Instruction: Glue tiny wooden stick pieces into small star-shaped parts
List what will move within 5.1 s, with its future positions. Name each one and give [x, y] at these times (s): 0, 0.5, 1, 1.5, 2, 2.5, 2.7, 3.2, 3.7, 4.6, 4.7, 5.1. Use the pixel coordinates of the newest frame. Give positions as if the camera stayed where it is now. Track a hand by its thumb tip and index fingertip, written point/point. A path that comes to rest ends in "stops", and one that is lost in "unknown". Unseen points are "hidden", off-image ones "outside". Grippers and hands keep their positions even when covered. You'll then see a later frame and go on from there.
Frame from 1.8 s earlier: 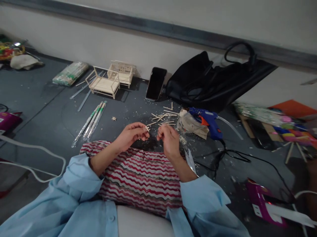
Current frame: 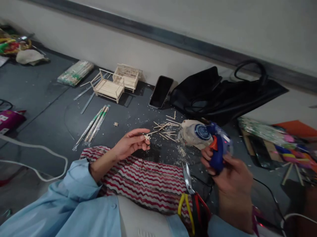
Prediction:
small wooden star piece: [147, 138] [147, 138] [147, 139] [148, 140] [148, 141] [148, 141] [148, 141] [148, 140] [148, 140] [148, 140] [149, 141] [150, 144]
blue hot glue gun: [218, 142] [191, 149] [182, 155] [181, 155] [180, 155] [181, 155] [181, 155] [182, 155] [180, 155] [188, 145] [183, 144] [167, 138]
left hand: [144, 137]/[149, 131] [145, 138]/[149, 134] [146, 140]/[149, 135] [146, 141]/[149, 136] [146, 141]/[149, 137] [146, 142]/[150, 137] [146, 142]/[150, 138] [146, 141]/[149, 137] [146, 141]/[149, 137] [148, 142]/[151, 135] [149, 144]/[151, 134] [149, 147]/[151, 142]
right hand: [220, 150]/[212, 150] [181, 158]/[175, 155] [177, 163]/[172, 163] [175, 163]/[171, 163] [175, 162]/[171, 161] [175, 161]/[171, 160] [175, 161]/[172, 160] [175, 161]/[172, 159] [175, 162]/[171, 160] [176, 157]/[172, 158] unknown

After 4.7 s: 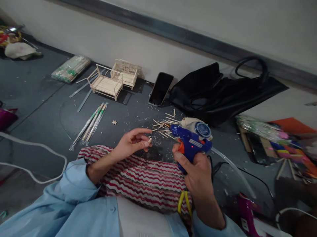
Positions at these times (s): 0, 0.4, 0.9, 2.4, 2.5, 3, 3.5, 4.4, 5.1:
blue hot glue gun: [185, 142] [168, 137] [167, 135] [165, 137] [168, 136] [187, 155] [182, 155] [183, 154] [181, 155]
left hand: [150, 143]/[151, 133] [149, 146]/[151, 140] [150, 147]/[152, 143] [153, 152]/[155, 141] [152, 150]/[155, 140] [150, 145]/[151, 136] [151, 147]/[152, 139] stops

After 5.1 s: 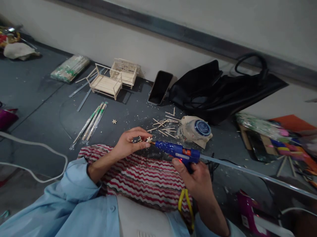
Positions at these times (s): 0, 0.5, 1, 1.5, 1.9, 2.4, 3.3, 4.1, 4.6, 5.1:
small wooden star piece: [149, 140] [149, 140] [145, 133] [114, 117] [118, 117] [116, 119] [115, 120] [114, 121] [116, 122] [115, 123]
blue hot glue gun: [181, 153] [182, 152] [182, 149] [183, 146] [179, 147] [178, 147] [179, 146] [180, 146] [179, 145] [178, 144]
left hand: [151, 146]/[152, 137] [150, 145]/[152, 137] [147, 138]/[148, 131] [116, 119]/[114, 115] [112, 117]/[118, 117] [109, 122]/[110, 121] [109, 123]/[110, 124] [112, 122]/[114, 120] [118, 126]/[118, 120] [115, 125]/[115, 120]

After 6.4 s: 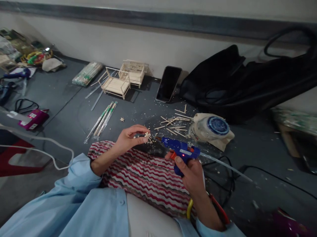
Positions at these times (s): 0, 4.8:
small wooden star piece: [148, 135] [121, 119]
left hand: [148, 140]/[149, 133] [120, 119]/[119, 119]

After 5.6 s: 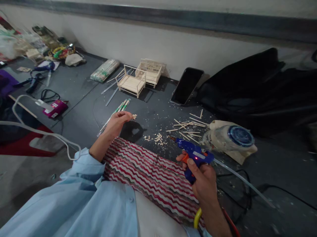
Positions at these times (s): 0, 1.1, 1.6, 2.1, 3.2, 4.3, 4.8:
small wooden star piece: [134, 117] [149, 124] [146, 122] [134, 117] [152, 128] [135, 116] [135, 119]
blue hot glue gun: [196, 155] [254, 138] [251, 138] [252, 138] [254, 141] stops
left hand: [132, 115]/[131, 117] [146, 124]/[145, 125] [142, 121]/[142, 123] [132, 117]/[132, 119] [149, 127]/[147, 130] [133, 116]/[133, 116] [133, 119]/[133, 121]
right hand: [187, 158]/[182, 155] [249, 136]/[244, 149] [242, 141]/[253, 159] [244, 144]/[254, 159] [147, 132]/[148, 133] [151, 123]/[151, 126] [223, 168]/[217, 177]

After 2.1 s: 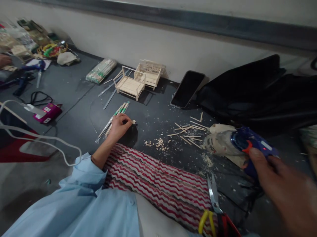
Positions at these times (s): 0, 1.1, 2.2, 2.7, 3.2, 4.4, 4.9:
small wooden star piece: [134, 122] [153, 134] [135, 121] [135, 123] [133, 122] [170, 155] [170, 157]
left hand: [131, 121]/[131, 123] [151, 134]/[149, 137] [132, 120]/[132, 121] [132, 123]/[133, 125] [131, 122]/[131, 124] [168, 153]/[166, 156] [166, 152]/[165, 156]
right hand: [247, 150]/[256, 165] [149, 139]/[150, 139] [152, 128]/[152, 131] [228, 176]/[221, 186] unknown

